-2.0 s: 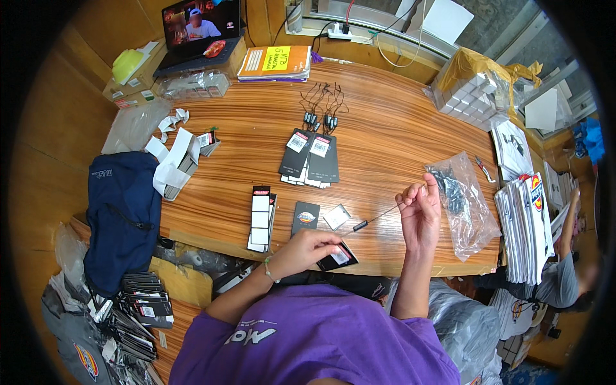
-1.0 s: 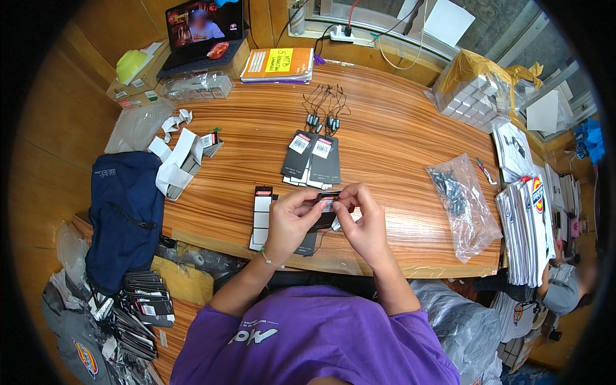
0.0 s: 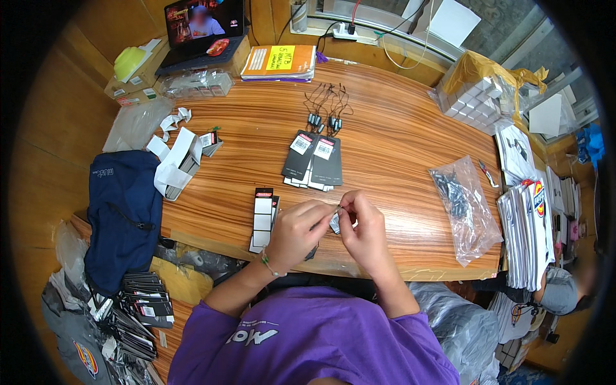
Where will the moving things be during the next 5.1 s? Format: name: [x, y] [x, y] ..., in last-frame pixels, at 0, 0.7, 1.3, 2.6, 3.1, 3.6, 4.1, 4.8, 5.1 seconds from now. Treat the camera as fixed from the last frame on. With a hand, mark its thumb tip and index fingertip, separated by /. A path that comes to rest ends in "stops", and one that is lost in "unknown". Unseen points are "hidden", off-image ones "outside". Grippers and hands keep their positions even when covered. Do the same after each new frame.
black hang tag with small barcode label: [325, 212] [335, 204] [329, 206] [343, 227] [331, 241] [330, 236] [330, 243] stops
black string with plastic seal: hidden [329, 225] [329, 227] [367, 206] hidden hidden hidden hidden hidden
long black tag with white squares: [262, 219] [262, 219] [262, 219] [263, 219] [304, 223] [310, 223] [311, 225] [315, 236] [316, 222]
left hand: [328, 216]/[331, 207] [330, 210]/[333, 202] [324, 213]/[327, 205] [266, 206]/[261, 183] [306, 212]/[304, 203] [316, 214]/[315, 205] [317, 215]/[316, 209] stops
right hand: [343, 210]/[345, 203] [338, 207]/[340, 194] [335, 209]/[336, 197] [369, 209]/[368, 199] [322, 214]/[328, 203] [328, 212]/[332, 201] [328, 211]/[333, 201] [330, 210]/[333, 208] [331, 208]/[336, 204]

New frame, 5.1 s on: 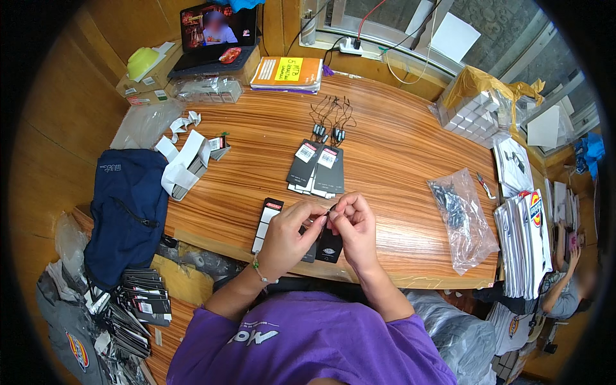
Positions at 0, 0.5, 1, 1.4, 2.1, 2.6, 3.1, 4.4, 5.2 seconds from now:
black hang tag with small barcode label: [329, 245] [329, 250] [328, 248] [324, 249] [326, 257] [327, 247] [328, 249] [323, 253] [335, 215]
black string with plastic seal: hidden hidden [337, 206] [337, 214] [336, 226] [334, 225] [333, 223] [328, 227] [335, 213]
long black tag with white squares: [319, 225] [324, 213] [318, 214] [302, 203] [308, 187] [315, 195] [310, 197] [308, 198] hidden
right hand: [333, 212]/[338, 208] [337, 210]/[344, 208] [335, 211]/[338, 202] [342, 209]/[336, 209] [342, 204]/[339, 206] [339, 211]/[345, 190] [337, 214]/[336, 213] [339, 208]/[338, 212] [377, 197]/[368, 200]

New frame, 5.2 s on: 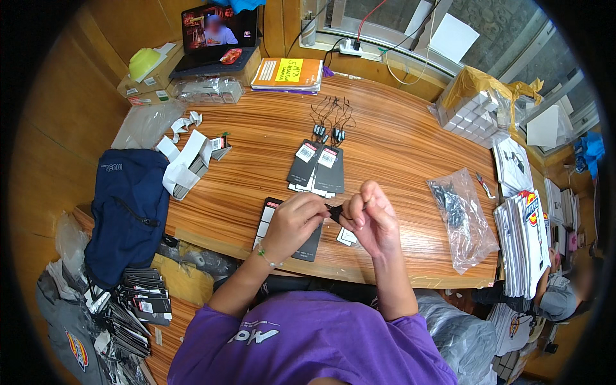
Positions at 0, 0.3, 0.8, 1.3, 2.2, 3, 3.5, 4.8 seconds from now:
black hang tag with small barcode label: [335, 214] [324, 245] [341, 242] [317, 234] [313, 214] [322, 223] [322, 223] [339, 237]
black string with plastic seal: [335, 212] [339, 205] [331, 204] [324, 203] [321, 206] [327, 207] [326, 212] [364, 183]
long black tag with white squares: hidden hidden [319, 220] [339, 223] [317, 217] hidden hidden [318, 247]
left hand: [323, 215]/[323, 212] [327, 216]/[325, 202] [338, 235]/[331, 206] [326, 213]/[327, 203] [320, 212]/[314, 205] [322, 211]/[318, 209] [322, 212]/[317, 211] [341, 230]/[334, 189]
right hand: [376, 195]/[367, 198] [349, 194]/[344, 196] [365, 191]/[359, 191] [386, 186]/[380, 186] [351, 205]/[354, 196] [338, 213]/[341, 202] [338, 215]/[341, 202] [360, 192]/[349, 200]

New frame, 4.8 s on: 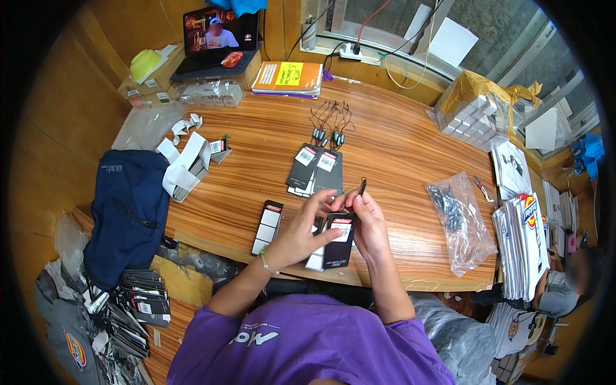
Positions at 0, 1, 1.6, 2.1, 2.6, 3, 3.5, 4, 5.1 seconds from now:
black hang tag with small barcode label: [338, 241] [325, 177] [327, 172] stops
black string with plastic seal: [363, 187] [354, 133] [338, 139] stops
black hang tag with logo: [306, 241] [306, 241] [306, 241] [306, 241] [306, 241] [306, 241] [308, 238] [322, 250] [212, 211]
small white barcode tag: [347, 237] [347, 237] [347, 237] [347, 237] [350, 236] [351, 233] [349, 233] [324, 248] [203, 200]
clear plastic bag: [461, 223] [461, 223] [461, 223] [461, 223] [461, 223] [461, 223] [461, 223] [461, 223] [462, 208]
bunch of black seal strings: [447, 209] [447, 209] [447, 209] [447, 209] [447, 209] [447, 209] [447, 209] [447, 209] [458, 195]
left hand: [340, 233]/[334, 193] [327, 168]/[327, 150] [315, 171]/[304, 143] [278, 223]/[276, 198] [306, 246]/[311, 215] [308, 247]/[309, 214] [310, 238]/[308, 211] [322, 242]/[325, 225] [198, 199]/[196, 188]
right hand: [359, 195]/[349, 204] [383, 98]/[373, 108] [344, 103]/[341, 112] [359, 121]/[358, 120] [351, 240]/[359, 225] [349, 235]/[354, 224] [350, 234]/[353, 223] [327, 243]/[336, 230] [498, 166]/[494, 171]

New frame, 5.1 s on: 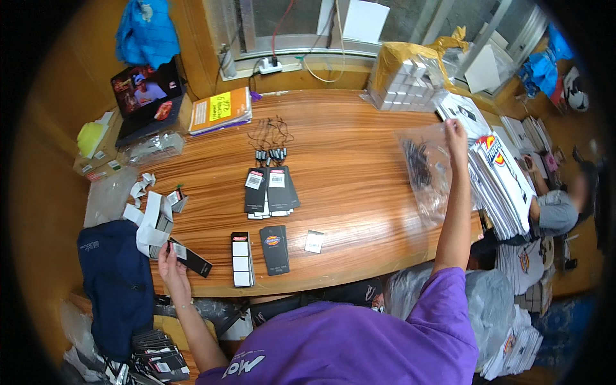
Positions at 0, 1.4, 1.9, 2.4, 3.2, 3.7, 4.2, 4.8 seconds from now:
clear plastic bag: [428, 173] [453, 178] [432, 188] [475, 179] [459, 186] [460, 182] [457, 167] [401, 127]
bunch of black seal strings: [418, 164] [406, 182] [386, 200] stops
right hand: [448, 121]/[447, 127] [488, 203]/[485, 192] [469, 196]/[462, 186] [503, 189]/[499, 175] [531, 173]/[527, 175] [521, 172]/[520, 171] [493, 160]/[487, 148] [464, 161]/[470, 154]

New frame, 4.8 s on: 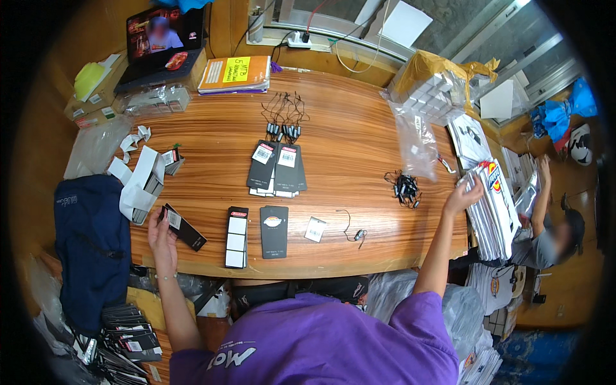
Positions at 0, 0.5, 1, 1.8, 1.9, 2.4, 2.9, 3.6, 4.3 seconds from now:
black hang tag with logo: [184, 228] [183, 227] [185, 225] [175, 225] [174, 224] [204, 242] [331, 257] [310, 226] [310, 228]
small white barcode tag: [174, 219] [173, 218] [175, 216] [165, 214] [165, 214] [192, 233] [337, 251] [315, 223] [313, 225]
clear plastic bag: [415, 135] [394, 158] [448, 153] [452, 165] stops
black string with plastic seal: [359, 235] [359, 235] [359, 235] [358, 232] [368, 228] [366, 231] [340, 230] [342, 213] [323, 221]
left hand: [164, 219]/[161, 207] [164, 218]/[161, 206] [166, 217]/[162, 204] [159, 216]/[157, 204] [158, 216]/[157, 204] [185, 229]/[183, 217] [331, 244]/[332, 238] [309, 222]/[308, 211] [310, 222]/[309, 214]
right hand: [466, 181]/[473, 176] [392, 198]/[401, 186] [452, 176]/[458, 176] [369, 233]/[373, 232] [372, 232]/[374, 232] [382, 219]/[381, 218] [350, 216]/[350, 216] [346, 218]/[342, 216] [323, 225]/[326, 225]

